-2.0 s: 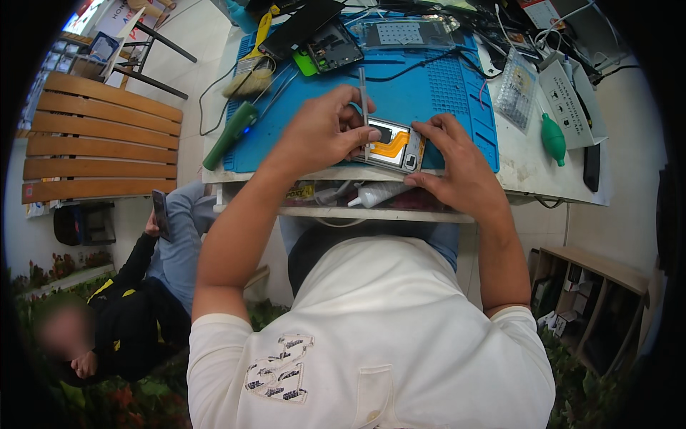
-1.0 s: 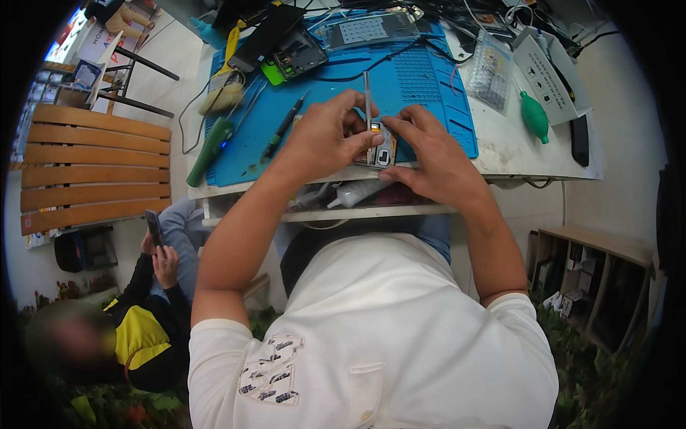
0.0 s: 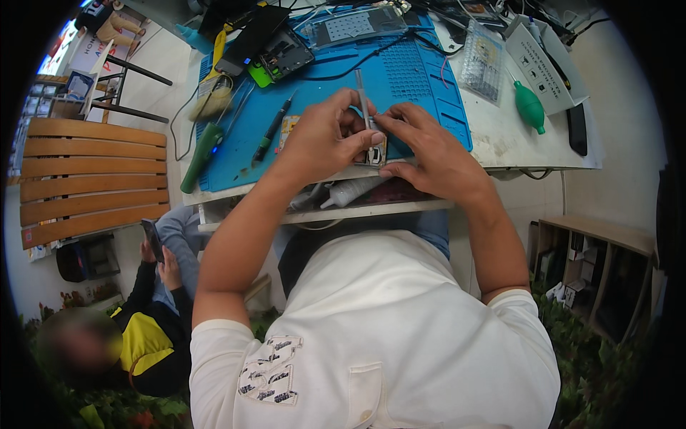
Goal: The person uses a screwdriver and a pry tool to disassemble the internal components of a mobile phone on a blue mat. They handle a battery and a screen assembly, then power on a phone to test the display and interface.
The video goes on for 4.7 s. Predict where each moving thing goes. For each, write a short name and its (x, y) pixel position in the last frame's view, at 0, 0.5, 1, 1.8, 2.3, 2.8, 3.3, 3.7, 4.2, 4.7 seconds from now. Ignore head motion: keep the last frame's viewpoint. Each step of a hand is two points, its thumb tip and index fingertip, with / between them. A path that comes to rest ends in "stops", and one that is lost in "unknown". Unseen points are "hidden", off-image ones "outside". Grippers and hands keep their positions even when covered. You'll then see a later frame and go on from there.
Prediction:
silver craft knife: (366, 112) (373, 108) (185, 146) (247, 127) (253, 114) hidden hidden hidden hidden hidden
left hand: (385, 137)/(375, 116) (388, 131)/(376, 111) (203, 143)/(191, 127) (239, 142)/(230, 132) (266, 143)/(258, 128) (344, 53)/(338, 37) (350, 35)/(341, 19) (347, 29)/(343, 10) (348, 33)/(348, 10) (351, 38)/(352, 20)
right hand: (388, 170)/(377, 117) (386, 170)/(380, 117) (352, 195)/(353, 146) (388, 172)/(381, 166) (421, 29)/(415, 25) (401, 23)/(409, 23) (394, 20)/(398, 25) (397, 7)/(390, 5) (396, 8)/(395, 5) (390, 9)/(394, 16)

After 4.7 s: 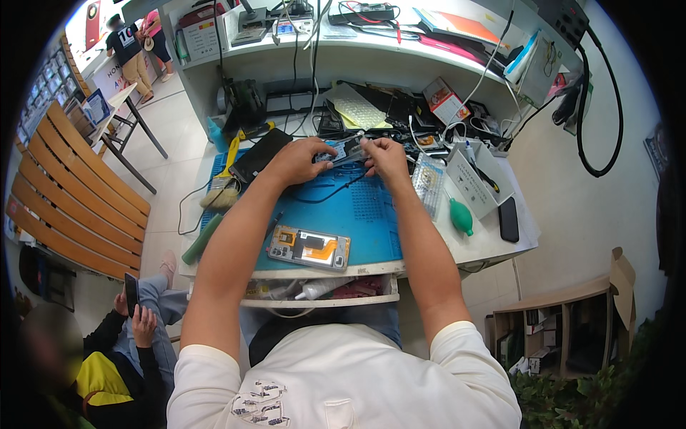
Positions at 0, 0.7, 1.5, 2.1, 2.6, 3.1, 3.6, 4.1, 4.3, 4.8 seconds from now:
iridescent phone back cover: (340, 151) (352, 155) (347, 163) (341, 129) (344, 140) (339, 149) (338, 176) (336, 184) (333, 187) (326, 191)
clear plastic sleeve: (341, 154) (359, 163) (355, 171) (339, 170) (347, 174) stops
left hand: (330, 168)/(333, 153) (355, 166)/(355, 158) (343, 174)/(346, 168) (330, 121)/(326, 119) (322, 129)/(318, 124) (324, 148)/(324, 140) (316, 150)/(317, 137) (311, 152)/(311, 154) (309, 151)/(306, 151) (290, 155)/(290, 161)
right hand: (362, 145)/(365, 151) (365, 151)/(363, 157) (371, 154)/(369, 152) (371, 155)/(369, 154) (363, 161)/(359, 155) (359, 172)/(358, 171) (355, 173)/(350, 172) (353, 183)/(349, 182) (352, 184)/(348, 184) (346, 186)/(344, 188)

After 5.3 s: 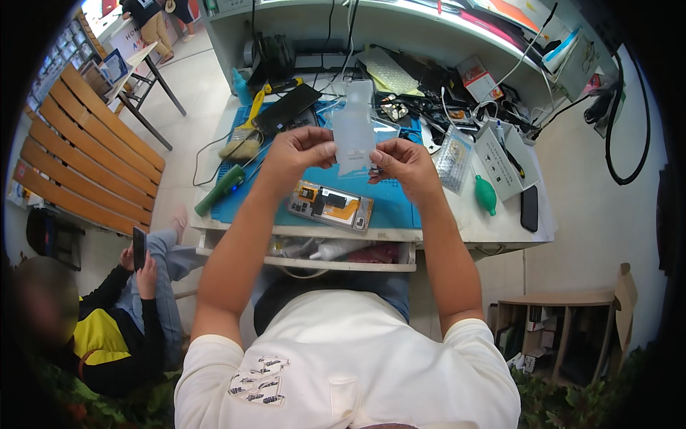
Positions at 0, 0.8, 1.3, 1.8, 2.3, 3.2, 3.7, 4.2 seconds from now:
silver craft knife: hidden (252, 184) (252, 184) (252, 184) (277, 142) (328, 175) (326, 190) (324, 192)
iridescent phone back cover: (354, 128) (349, 116) (393, 191) (402, 256) (390, 251) (384, 249) (380, 253) (380, 254)
left hand: (335, 148)/(335, 142) (337, 165)/(334, 152) (335, 176)/(347, 163) (256, 181)/(259, 162) (254, 166)/(261, 160) (344, 188)/(341, 185) (342, 195)/(336, 193) (342, 197)/(334, 194)
right hand: (373, 151)/(368, 151) (369, 155)/(363, 156) (412, 153)/(362, 153) (413, 207)/(370, 209) (400, 206)/(360, 209) (394, 203)/(354, 206) (391, 204)/(352, 204) (389, 206)/(351, 210)

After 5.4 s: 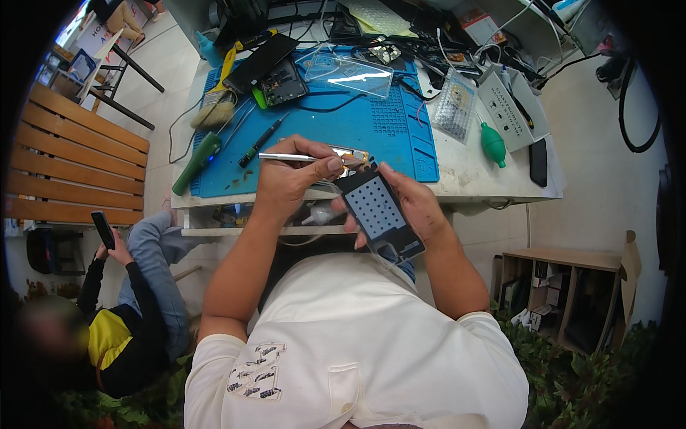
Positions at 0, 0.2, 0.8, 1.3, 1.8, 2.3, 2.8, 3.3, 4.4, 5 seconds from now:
silver craft knife: (307, 159) (307, 159) (308, 159) (309, 159) (298, 138) (319, 142) (319, 144) (307, 142) (296, 151) (248, 135)
iridescent phone back cover: (378, 214) (379, 215) (379, 214) (378, 215) (380, 216) (379, 216) (378, 216) (382, 212) (385, 209) (397, 210)
left hand: (335, 161)/(322, 157) (335, 162)/(322, 158) (334, 160)/(324, 157) (337, 161)/(327, 159) (321, 145)/(320, 136) (348, 151)/(342, 144) (348, 152)/(343, 145) (332, 147)/(329, 144) (320, 158)/(322, 154) (272, 151)/(270, 141)
right hand: (387, 162)/(346, 166) (387, 162)/(345, 165) (386, 162)/(345, 167) (387, 164)/(347, 171) (388, 163)/(346, 161) (388, 164)/(347, 163) (388, 163)/(346, 172) (391, 165)/(348, 170) (395, 162)/(352, 171) (402, 169)/(365, 165)

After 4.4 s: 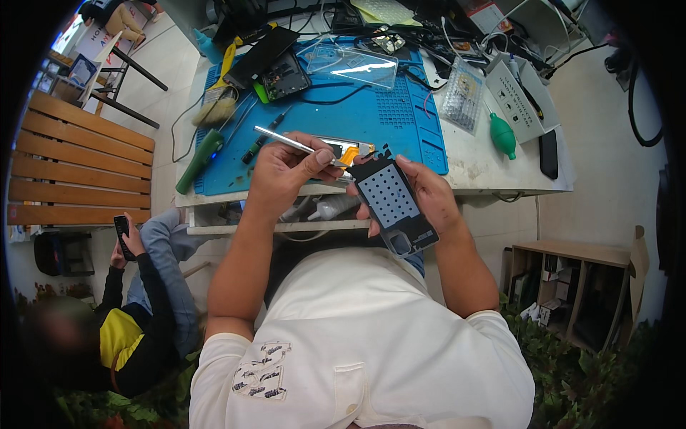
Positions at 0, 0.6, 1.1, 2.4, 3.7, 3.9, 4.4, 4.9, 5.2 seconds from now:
silver craft knife: (299, 146) (248, 131) (225, 149) stops
iridescent phone back cover: (392, 204) (405, 204) (391, 180) (320, 158) (326, 160) (329, 157) stops
left hand: (325, 152)/(326, 148) (276, 147)/(273, 136) (281, 162)/(271, 137) (292, 186)/(302, 141) (279, 180)/(293, 126) (285, 180)/(296, 132) (290, 182)/(297, 125) (291, 180)/(299, 121) (268, 111)/(263, 89)
right hand: (403, 154)/(358, 165) (410, 162)/(371, 158) (409, 134)/(384, 147) (361, 188)/(376, 134) (362, 190)/(368, 143) (369, 181)/(369, 135) (374, 180)/(372, 134) (373, 182)/(371, 132) (354, 142)/(358, 106)

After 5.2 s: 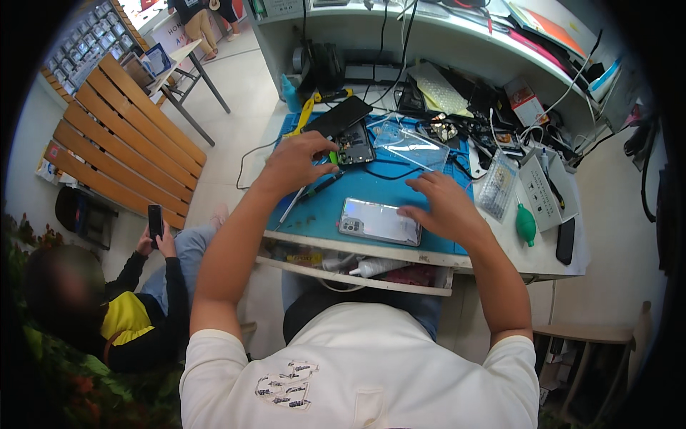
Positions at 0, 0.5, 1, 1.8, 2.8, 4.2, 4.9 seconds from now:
opened black phone body: (353, 145) (353, 145) (353, 145) (352, 142) (362, 127) (353, 119) (365, 123)
black phone screen panel: (338, 118) (338, 118) (362, 108) (338, 112) (338, 112) (330, 109) (331, 109)
green plastic pry card: (333, 158) (333, 158) (333, 158) (333, 158) (345, 147) (334, 138) (336, 145)
left hand: (336, 171)/(335, 150) (353, 138)/(343, 132) (348, 120)/(339, 115) (328, 161)/(330, 147) (331, 147)/(333, 140) (317, 144)/(314, 139) (341, 163)/(342, 144)
right hand: (403, 215)/(411, 185) (382, 205)/(386, 188) (412, 256)/(414, 245) (374, 163)/(376, 158) (386, 140)/(386, 133) (353, 150)/(354, 143) (378, 156)/(378, 150)

